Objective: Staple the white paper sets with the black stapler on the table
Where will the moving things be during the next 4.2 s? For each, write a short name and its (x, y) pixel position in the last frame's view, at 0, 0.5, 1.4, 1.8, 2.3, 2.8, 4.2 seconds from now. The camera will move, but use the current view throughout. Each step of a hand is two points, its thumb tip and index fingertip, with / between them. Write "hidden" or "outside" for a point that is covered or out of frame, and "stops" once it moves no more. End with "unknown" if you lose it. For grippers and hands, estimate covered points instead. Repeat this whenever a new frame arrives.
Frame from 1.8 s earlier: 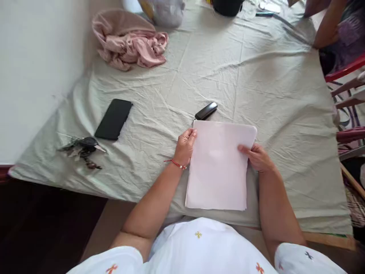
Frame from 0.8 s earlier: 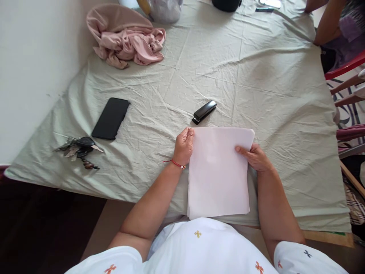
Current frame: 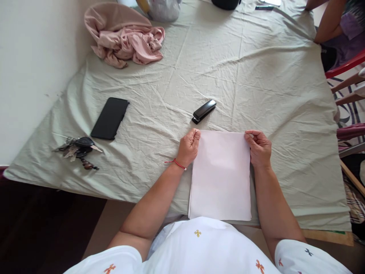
left hand: (202, 130)/(198, 141) (202, 130)/(198, 141) (205, 134)/(207, 134) (206, 134)/(208, 134) (206, 137)/(209, 137) (205, 137)/(207, 134) (204, 131)/(205, 137)
right hand: (245, 135)/(245, 133) (247, 134)/(247, 126) (242, 135)/(238, 136) (239, 137)/(235, 137) (238, 138)/(233, 136) (239, 138)/(235, 139) (247, 135)/(244, 134)

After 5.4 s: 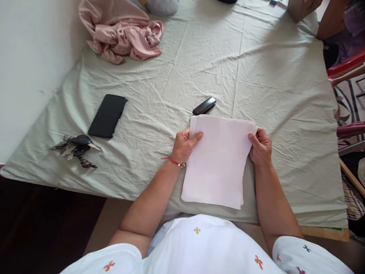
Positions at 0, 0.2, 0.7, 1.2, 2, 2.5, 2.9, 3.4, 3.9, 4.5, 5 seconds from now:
stack of white paper sheets: (217, 161) (217, 160) (222, 158) (222, 157) (222, 160) (221, 158) (222, 158) (221, 161) (214, 136) (219, 128) (245, 144)
left hand: (206, 133)/(203, 133) (205, 132)/(201, 129) (207, 135)/(203, 133) (203, 129)/(203, 129) (201, 128)/(207, 131) (200, 127)/(206, 128) (199, 127)/(207, 128) (205, 131)/(211, 133) (186, 120)/(190, 119) (182, 119)/(186, 117) (199, 136)/(194, 120)
right hand: (249, 133)/(249, 131) (243, 137)/(243, 132) (249, 133)/(246, 132) (250, 131)/(249, 129) (250, 134)/(247, 137) (251, 132)/(254, 136) (252, 131)/(255, 133) (254, 132)/(257, 134) (251, 139)/(245, 129) (243, 151)/(248, 140) (269, 154)/(275, 149)

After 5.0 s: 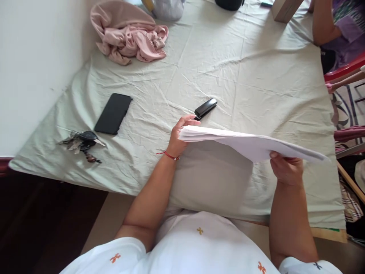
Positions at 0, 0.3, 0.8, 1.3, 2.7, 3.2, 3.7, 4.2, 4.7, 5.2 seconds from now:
stack of white paper sheets: (244, 143) (247, 124) (241, 138) (235, 157) (223, 172) (224, 173) (225, 174) (224, 173) (223, 173) (226, 172)
black stapler: (206, 108) (206, 108) (206, 108) (206, 108) (205, 108) (206, 113) (202, 116) (200, 117) (201, 117) (206, 105)
left hand: (200, 135)/(196, 120) (207, 140)/(208, 132) (201, 129)/(198, 123) (203, 130)/(199, 137) (199, 135)/(197, 139) (199, 136)/(197, 141) (199, 137)/(196, 140) (199, 135)/(198, 140) (203, 137)/(199, 141) (210, 136)/(202, 141)
right hand: (268, 153)/(274, 149) (258, 151)/(267, 139) (251, 156)/(256, 153) (240, 174)/(241, 173) (201, 106)/(198, 105) (204, 113)/(201, 111) (201, 113)/(197, 114) (198, 117)/(197, 108) (200, 117)/(198, 107) (230, 104)/(223, 102)

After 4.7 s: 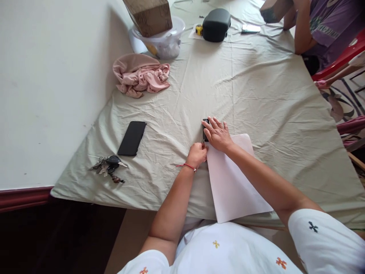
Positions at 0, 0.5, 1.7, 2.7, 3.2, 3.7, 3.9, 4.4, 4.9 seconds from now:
stack of white paper sheets: (234, 179) (237, 177) (233, 157) (232, 160) stops
black stapler: (206, 130) (210, 119) stops
left hand: (210, 147)/(207, 152) (216, 145)/(210, 151) (214, 143)/(211, 141) (212, 141)/(209, 139) (211, 140)/(207, 137) (209, 141)/(203, 136) (211, 141)/(204, 137) (206, 137)/(206, 140) (211, 139)/(213, 137)
right hand: (205, 130)/(202, 121) (229, 115)/(223, 114) (250, 137)/(246, 138) (248, 138)/(247, 135) (249, 138)/(249, 137) (249, 137)/(250, 138) (249, 137)/(250, 132) stops

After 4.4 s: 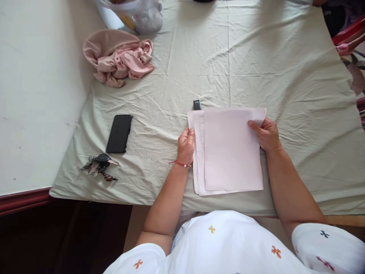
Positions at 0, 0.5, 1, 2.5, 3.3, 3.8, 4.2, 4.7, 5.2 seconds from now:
stack of white paper sheets: (229, 150) (230, 153) (226, 152) (243, 127) (234, 119) (238, 123) (236, 116) (237, 143) (239, 160)
left hand: (196, 128)/(198, 131) (201, 130)/(206, 127) (203, 131)/(205, 126) (196, 134)/(185, 124) (194, 136)/(191, 136) (199, 138)/(194, 135) (199, 132)/(198, 130) (208, 147)/(206, 149) (213, 156)/(208, 161)
right hand: (248, 122)/(250, 120) (249, 122)/(248, 118) (246, 124)/(249, 115) (268, 133)/(275, 125) (252, 137)/(257, 132) (254, 138)/(258, 128) (254, 132)/(254, 126) (278, 135)/(273, 127) unknown

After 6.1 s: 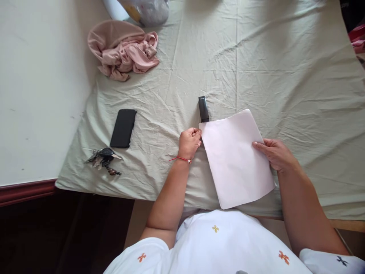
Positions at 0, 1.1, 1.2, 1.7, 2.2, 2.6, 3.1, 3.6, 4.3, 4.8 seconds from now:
stack of white paper sheets: (237, 159) (234, 157) (235, 158) (232, 162) (232, 162) (236, 162) (233, 153) (237, 150) stops
left hand: (203, 129)/(201, 133) (206, 134)/(206, 133) (206, 134)/(206, 133) (204, 135)/(197, 130) (206, 134)/(200, 129) (210, 139)/(207, 136) (208, 133)/(200, 129) (211, 132)/(207, 140) (205, 126)/(200, 123) (204, 126)/(205, 128)
right hand: (250, 143)/(251, 147) (252, 145)/(250, 144) (255, 141)/(256, 135) (220, 130)/(202, 119) (217, 130)/(202, 120) (249, 119)/(253, 107) (252, 131)/(252, 129) (255, 129)/(257, 128) (257, 127)/(257, 123) (258, 127)/(256, 126)

